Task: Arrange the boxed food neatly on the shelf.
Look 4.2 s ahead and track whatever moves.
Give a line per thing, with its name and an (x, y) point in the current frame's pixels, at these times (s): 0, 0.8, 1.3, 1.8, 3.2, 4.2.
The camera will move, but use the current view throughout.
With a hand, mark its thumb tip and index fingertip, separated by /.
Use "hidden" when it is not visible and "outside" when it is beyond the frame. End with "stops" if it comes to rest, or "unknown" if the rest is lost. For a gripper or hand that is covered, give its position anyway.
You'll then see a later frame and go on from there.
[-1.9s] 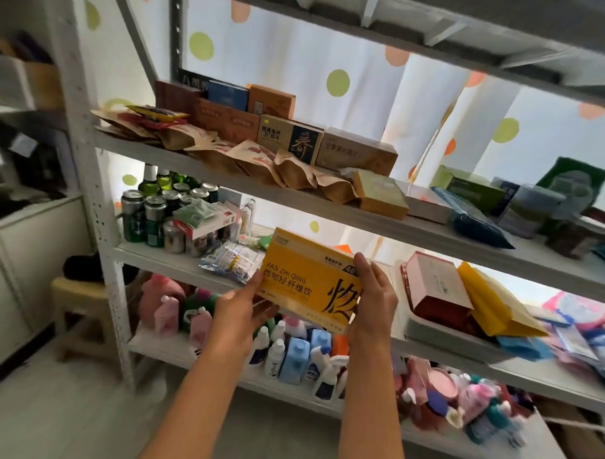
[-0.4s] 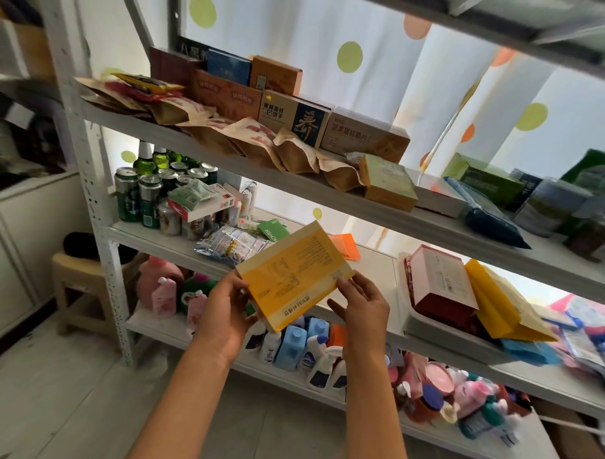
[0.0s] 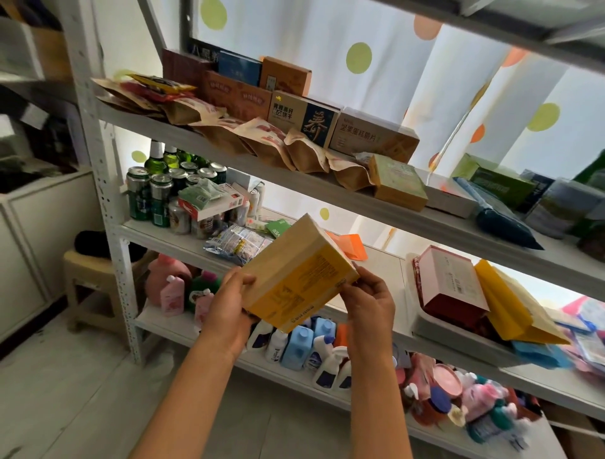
yellow fiber drink box: (298, 273) (282, 290) (299, 287) (390, 272) (482, 129) (446, 154)
left hand: (250, 273)/(257, 268) (230, 250)/(242, 243) (250, 273)/(257, 249) (338, 260)/(341, 238) (450, 124)/(453, 110) (425, 144)/(425, 140)
right hand: (344, 284)/(351, 269) (323, 272)/(314, 291) (335, 307)/(335, 285) (418, 292)/(434, 262) (491, 142)/(501, 126) (458, 163)/(464, 154)

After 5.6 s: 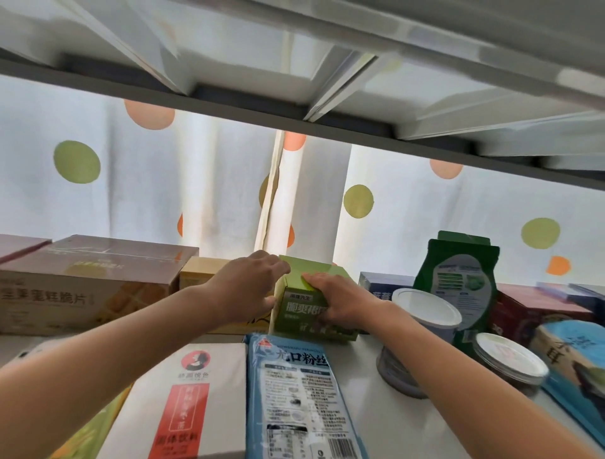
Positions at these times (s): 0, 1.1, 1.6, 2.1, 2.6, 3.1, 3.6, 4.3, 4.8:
light green seaweed box: (314, 299) (324, 269) (320, 297) outside hidden hidden hidden hidden hidden
left hand: (286, 296)/(296, 265) (300, 302)/(313, 228) (305, 372)/(263, 205) outside/(71, 373) unknown
right hand: (310, 316)/(301, 276) (333, 309)/(364, 228) (342, 357)/(381, 251) unknown

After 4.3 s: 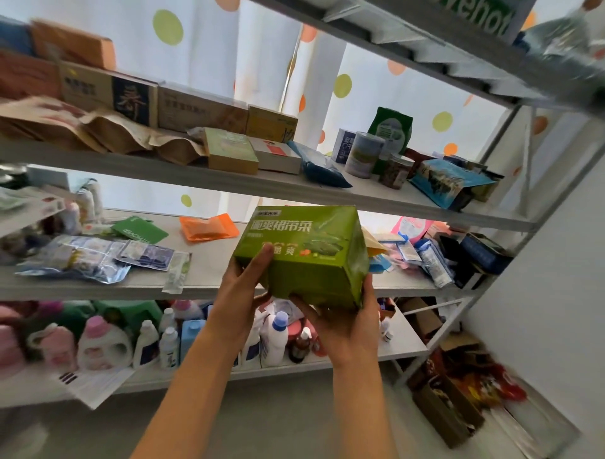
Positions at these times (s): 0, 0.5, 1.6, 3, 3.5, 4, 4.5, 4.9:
light green seaweed box: (304, 254) (301, 296) (327, 288) (365, 101) (345, 102) (323, 122) (318, 138) (321, 137)
left hand: (273, 244)/(262, 236) (281, 256)/(260, 254) (299, 306)/(286, 241) (353, 111)/(348, 83) (335, 109)/(327, 92) (320, 123)/(310, 111) (312, 141)/(305, 129) (321, 135)/(314, 132)
right hand: (363, 273)/(341, 262) (344, 290)/(327, 297) (379, 284)/(365, 259) (369, 127)/(373, 89) (350, 122)/(350, 99) (331, 136)/(329, 120) (326, 148)/(325, 136) (345, 122)/(344, 122)

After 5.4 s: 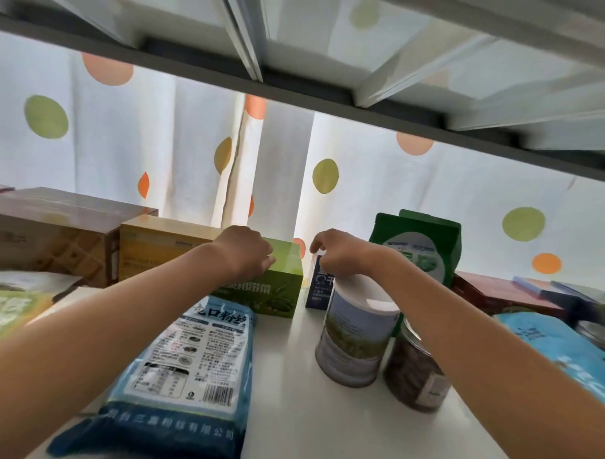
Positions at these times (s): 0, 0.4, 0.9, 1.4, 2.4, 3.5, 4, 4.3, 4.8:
dark blue dried blueberry box: (323, 284) (333, 279) (333, 253) (309, 213) (496, 295) hidden hidden hidden hidden
left hand: (276, 254)/(257, 259) (277, 259)/(258, 258) (276, 258)/(254, 256) (275, 258)/(261, 202) (474, 360)/(403, 273) unknown
right hand: (327, 260)/(313, 250) (325, 266)/(317, 245) (317, 250)/(311, 233) (287, 214)/(276, 179) outside unknown

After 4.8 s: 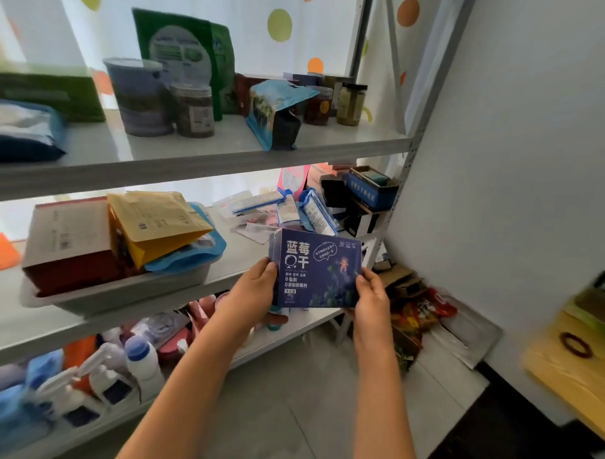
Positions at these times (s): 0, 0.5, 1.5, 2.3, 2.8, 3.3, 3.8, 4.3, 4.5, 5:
dark blue dried blueberry box: (317, 270) (325, 294) (310, 271) (246, 236) (159, 123) (97, 20) (81, 8) (126, 59) (126, 64) (130, 89)
left hand: (274, 259)/(282, 259) (292, 277)/(308, 281) (282, 304)/(259, 272) (183, 234)/(175, 224) (63, 93)/(60, 99) outside outside (95, 22)/(87, 22) (105, 30)/(90, 12) (116, 64)/(105, 60)
right hand: (357, 276)/(352, 267) (374, 275)/(346, 270) (360, 278)/(360, 261) (286, 218)/(294, 208) (193, 77)/(205, 59) outside outside (174, 20)/(164, 23) (175, 20)/(167, 22) (179, 20)/(170, 23)

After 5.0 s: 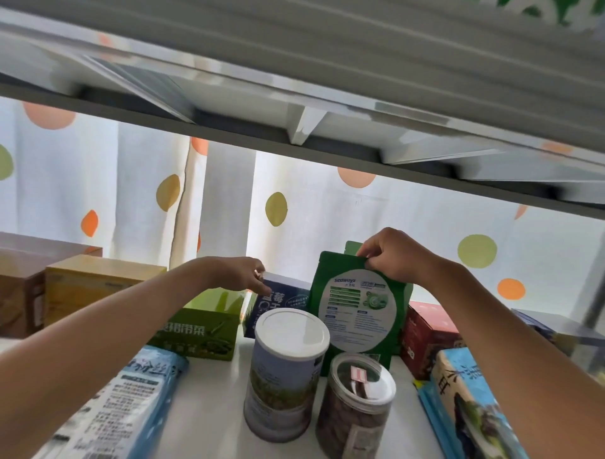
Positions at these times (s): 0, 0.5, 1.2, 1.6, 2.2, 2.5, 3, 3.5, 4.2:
green pouch with round white label: (357, 310) (355, 312) (402, 256) (472, 293) outside hidden hidden hidden hidden
left hand: (272, 294)/(263, 282) (260, 300)/(259, 290) (345, 251)/(328, 205) (408, 289)/(369, 220) unknown
right hand: (365, 264)/(352, 266) (367, 262)/(357, 267) (421, 200)/(420, 184) (524, 195)/(499, 175) unknown

